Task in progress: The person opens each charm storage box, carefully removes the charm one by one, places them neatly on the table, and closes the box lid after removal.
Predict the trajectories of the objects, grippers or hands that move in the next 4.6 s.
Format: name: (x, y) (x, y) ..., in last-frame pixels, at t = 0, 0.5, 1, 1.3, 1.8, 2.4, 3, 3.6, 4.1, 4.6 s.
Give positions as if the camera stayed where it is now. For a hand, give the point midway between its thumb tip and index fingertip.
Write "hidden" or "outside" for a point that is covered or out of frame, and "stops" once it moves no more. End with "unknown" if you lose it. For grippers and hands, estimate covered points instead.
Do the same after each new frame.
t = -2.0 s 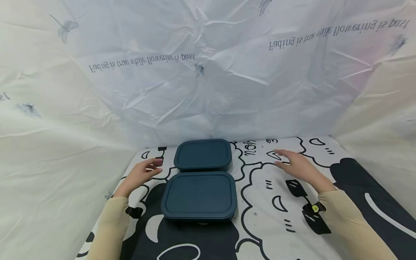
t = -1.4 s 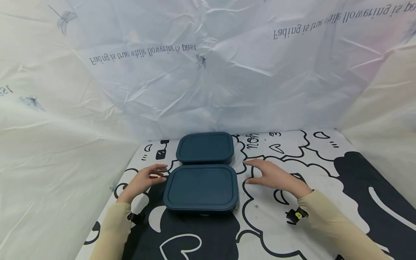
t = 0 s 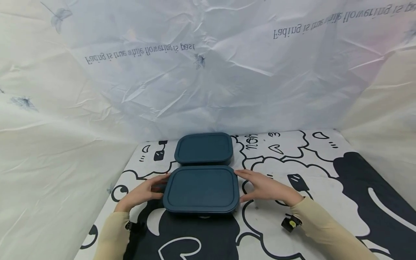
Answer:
dark teal box lid: (201, 188) (201, 189) (201, 189) (201, 189) (201, 188) (200, 185) (201, 170) (199, 154) (199, 149) (188, 150)
left hand: (169, 186) (167, 190) (166, 190) (167, 190) (167, 189) (165, 185) (163, 171) (161, 151) (166, 148) (157, 156)

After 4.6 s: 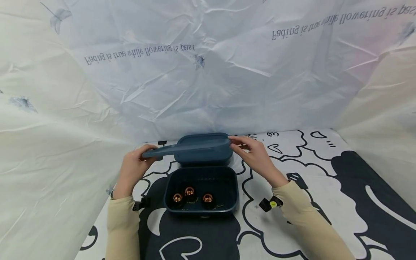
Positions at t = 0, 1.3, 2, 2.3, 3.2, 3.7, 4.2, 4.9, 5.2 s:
dark teal box lid: (188, 149) (159, 142) (152, 132) (151, 125) (140, 131) (139, 147) (144, 158) (147, 164) (148, 165)
left hand: (157, 155) (142, 166) (142, 159) (134, 153) (120, 152) (118, 162) (125, 173) (128, 178) (131, 182)
right hand: (231, 143) (186, 140) (176, 139) (175, 139) (165, 137) (156, 154) (158, 159) (157, 162) (155, 166)

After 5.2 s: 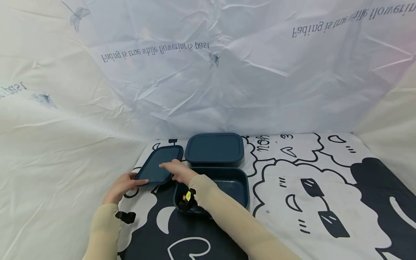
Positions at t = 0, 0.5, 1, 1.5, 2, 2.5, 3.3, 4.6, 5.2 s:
left hand: (143, 179) (143, 183) (144, 185) (143, 182) (139, 166) (145, 138) (177, 140) (189, 155) (189, 155)

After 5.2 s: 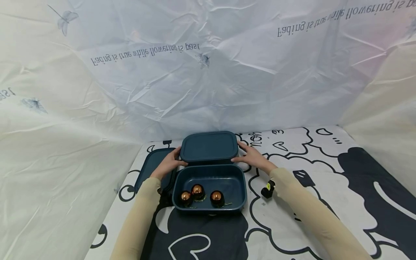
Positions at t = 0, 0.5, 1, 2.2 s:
dark teal box lid: (209, 146) (209, 145) (208, 141) (225, 118)
left hand: (184, 155) (184, 155) (181, 148) (195, 117)
right hand: (236, 151) (236, 149) (235, 142) (259, 119)

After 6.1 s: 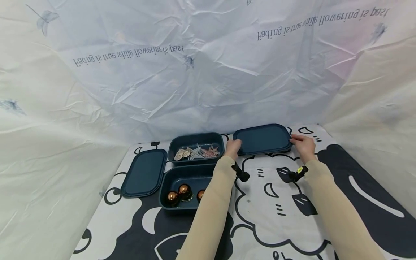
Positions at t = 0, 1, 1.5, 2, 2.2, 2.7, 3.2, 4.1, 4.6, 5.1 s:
right hand: (295, 137) (294, 144) (294, 144) (294, 146) (294, 146) (295, 141) (286, 122) (245, 141) (229, 163) (226, 166)

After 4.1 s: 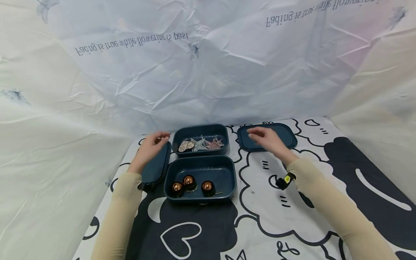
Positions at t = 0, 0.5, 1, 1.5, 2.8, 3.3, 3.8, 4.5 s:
shiny copper ball ornament: (188, 182) (188, 182) (188, 182) (188, 182) (188, 182) (188, 181) (188, 183) (197, 155)
left hand: (170, 136) (169, 161) (171, 165) (171, 164) unknown
right hand: (251, 134) (234, 156) (231, 159) (230, 158) (189, 149) (183, 180) (187, 184) (197, 156)

